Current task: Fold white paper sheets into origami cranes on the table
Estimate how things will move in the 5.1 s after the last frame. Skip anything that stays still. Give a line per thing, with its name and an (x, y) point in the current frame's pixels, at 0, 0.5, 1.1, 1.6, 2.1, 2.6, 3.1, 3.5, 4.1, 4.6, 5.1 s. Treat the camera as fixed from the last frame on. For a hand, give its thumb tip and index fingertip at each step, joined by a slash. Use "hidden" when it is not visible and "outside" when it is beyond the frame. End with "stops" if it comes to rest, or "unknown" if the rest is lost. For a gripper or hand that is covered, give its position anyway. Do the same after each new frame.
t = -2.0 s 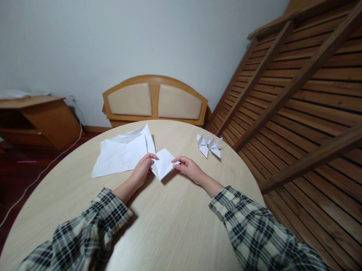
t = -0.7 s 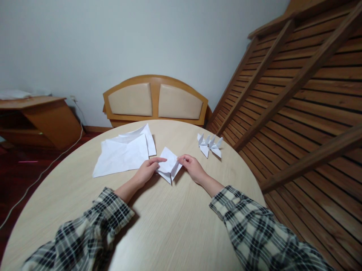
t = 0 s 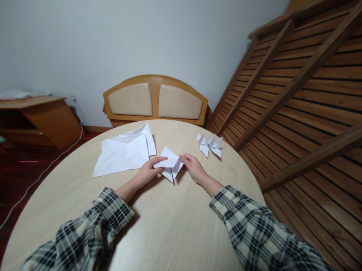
left hand: (165, 169)/(168, 160) (163, 162)/(166, 160) (163, 162)/(166, 164) (165, 161)/(167, 162) (163, 163)/(166, 161) (164, 162)/(166, 164) (158, 153)/(167, 160) (161, 155)/(166, 162) (164, 158)/(166, 167) (167, 162)/(168, 167) (167, 162)/(166, 168)
right hand: (179, 155)/(179, 161) (177, 158)/(176, 159) (176, 163)/(172, 158) (175, 162)/(172, 162) (175, 162)/(175, 165) (174, 161)/(175, 165) (178, 157)/(179, 165) (179, 156)/(178, 164) (179, 156)/(178, 164) (178, 158)/(178, 166) (177, 159)/(177, 167)

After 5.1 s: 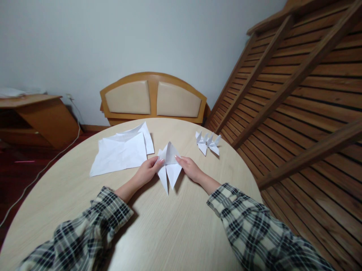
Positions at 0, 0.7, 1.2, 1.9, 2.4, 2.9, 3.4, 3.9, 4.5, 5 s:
right hand: (175, 157)/(175, 166) (176, 156)/(173, 166) (176, 157)/(171, 163) (174, 159)/(172, 165) (174, 165)/(171, 165) (176, 155)/(173, 165) (172, 161)/(168, 163) (170, 164)/(168, 165) (170, 166)/(171, 166) (169, 169)/(172, 168)

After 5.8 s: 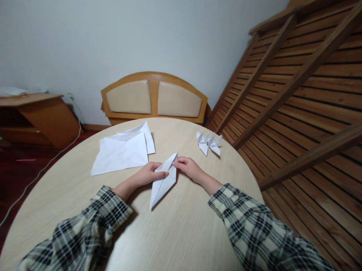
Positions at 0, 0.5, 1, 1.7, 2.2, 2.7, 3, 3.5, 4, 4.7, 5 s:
partly folded white origami paper: (163, 180) (162, 182) (163, 182) (163, 182) (164, 167) (165, 169) (165, 169) (167, 170) (168, 171) (169, 168) (170, 166)
left hand: (169, 175)/(167, 176) (168, 177)/(165, 179) (169, 177)/(166, 179) (168, 178)/(165, 179) (166, 162)/(168, 163) (165, 161)/(165, 153) (164, 161)/(161, 150) (167, 165)/(169, 164) (167, 165)/(166, 167) (165, 160)/(160, 169) (165, 160)/(162, 169)
right hand: (172, 164)/(175, 168) (175, 160)/(176, 163) (177, 156)/(176, 160) (178, 154)/(179, 161) (177, 155)/(174, 154) (172, 162)/(171, 158) (172, 162)/(171, 156) (171, 163)/(170, 158) (171, 164)/(176, 170) (172, 161)/(175, 168) (173, 159)/(176, 166)

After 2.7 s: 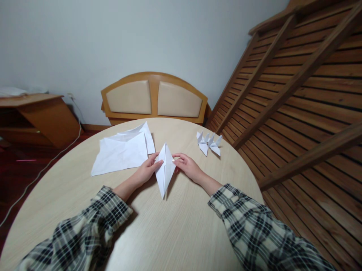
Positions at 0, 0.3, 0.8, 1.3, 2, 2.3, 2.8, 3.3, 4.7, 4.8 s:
left hand: (165, 162)/(165, 153) (164, 162)/(161, 150) (167, 165)/(169, 164) (167, 165)/(166, 167) (165, 160)/(160, 169) (165, 160)/(162, 169) (166, 163)/(165, 165) (167, 165)/(166, 164) stops
right hand: (172, 162)/(171, 158) (172, 163)/(171, 157) (171, 163)/(170, 158) (171, 164)/(176, 170) (172, 161)/(175, 168) (173, 159)/(176, 166) (170, 165)/(173, 171) (169, 168)/(175, 173) (173, 164)/(170, 161) (173, 165)/(169, 163)

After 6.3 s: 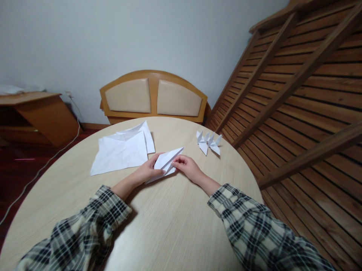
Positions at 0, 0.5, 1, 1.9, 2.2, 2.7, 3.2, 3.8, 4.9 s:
right hand: (171, 163)/(173, 164) (170, 164)/(173, 165) (175, 158)/(182, 157) (170, 159)/(173, 163) (171, 160)/(173, 166) (171, 160)/(173, 165) (172, 159)/(174, 166) (176, 155)/(177, 164) (177, 153)/(178, 162)

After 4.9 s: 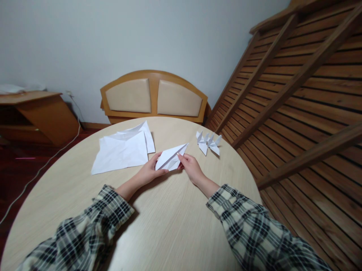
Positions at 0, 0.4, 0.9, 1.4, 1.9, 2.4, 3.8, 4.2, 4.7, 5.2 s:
partly folded white origami paper: (170, 159) (170, 159) (170, 158) (170, 158) (171, 158) (168, 162) (163, 157) (161, 160) stops
left hand: (168, 171)/(166, 154) (168, 171)/(166, 153) (168, 170)/(166, 154) (168, 170)/(166, 154) (168, 168)/(166, 154) (167, 165)/(168, 159) (164, 160)/(164, 158) (163, 157)/(164, 156) (162, 158)/(162, 156) (160, 156)/(159, 155)
right hand: (177, 153)/(177, 162) (178, 153)/(178, 161) (179, 152)/(178, 161) (179, 152)/(178, 161) (180, 151)/(178, 160) (177, 153)/(177, 162) (171, 163)/(172, 165) (169, 166)/(171, 168) (169, 167)/(170, 169) (171, 164)/(174, 156)

